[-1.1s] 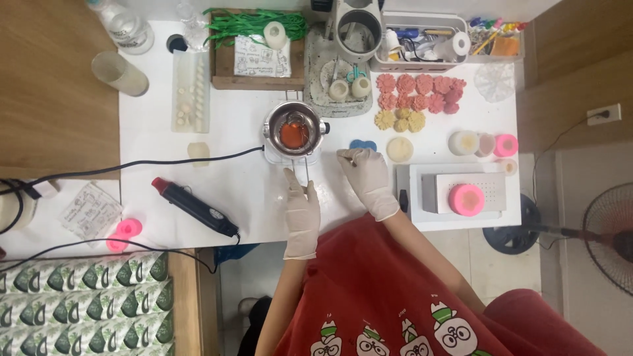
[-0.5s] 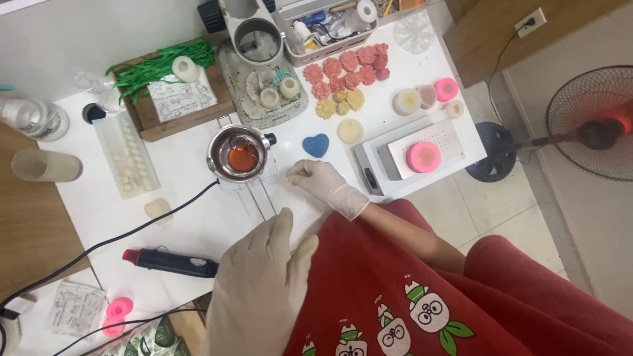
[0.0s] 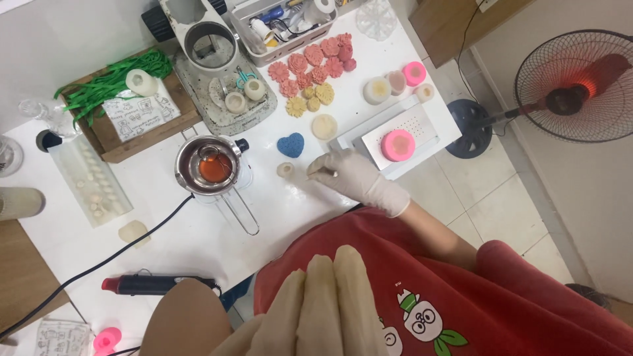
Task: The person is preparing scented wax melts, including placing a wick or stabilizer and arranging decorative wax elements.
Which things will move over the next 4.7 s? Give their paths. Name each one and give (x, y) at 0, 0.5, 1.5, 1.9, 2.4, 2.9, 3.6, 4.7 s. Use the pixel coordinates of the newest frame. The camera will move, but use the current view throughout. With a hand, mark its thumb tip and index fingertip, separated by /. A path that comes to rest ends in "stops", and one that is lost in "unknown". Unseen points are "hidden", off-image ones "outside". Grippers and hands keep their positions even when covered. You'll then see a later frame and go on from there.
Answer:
round pink silicone mold filled with wax: (398, 145) (398, 145) (398, 145) (398, 145) (398, 145) (398, 145) (416, 164) (424, 169)
small thin stick: (319, 172) (408, 107) (299, 69) hidden hidden hidden hidden hidden
left hand: (359, 277)/(330, 244) (463, 207)/(456, 173) (351, 266)/(333, 274) (340, 270)/(327, 284) (319, 286)/(308, 300) (337, 243)/(313, 240) (427, 184)/(412, 144) (448, 180)/(434, 146)
right hand: (313, 179)/(313, 176) (403, 112)/(400, 109) (297, 77)/(298, 77) (258, 81)/(259, 75) (253, 76)/(249, 76) (331, 75)/(323, 73) (441, 185)/(438, 141) (452, 173)/(447, 142)

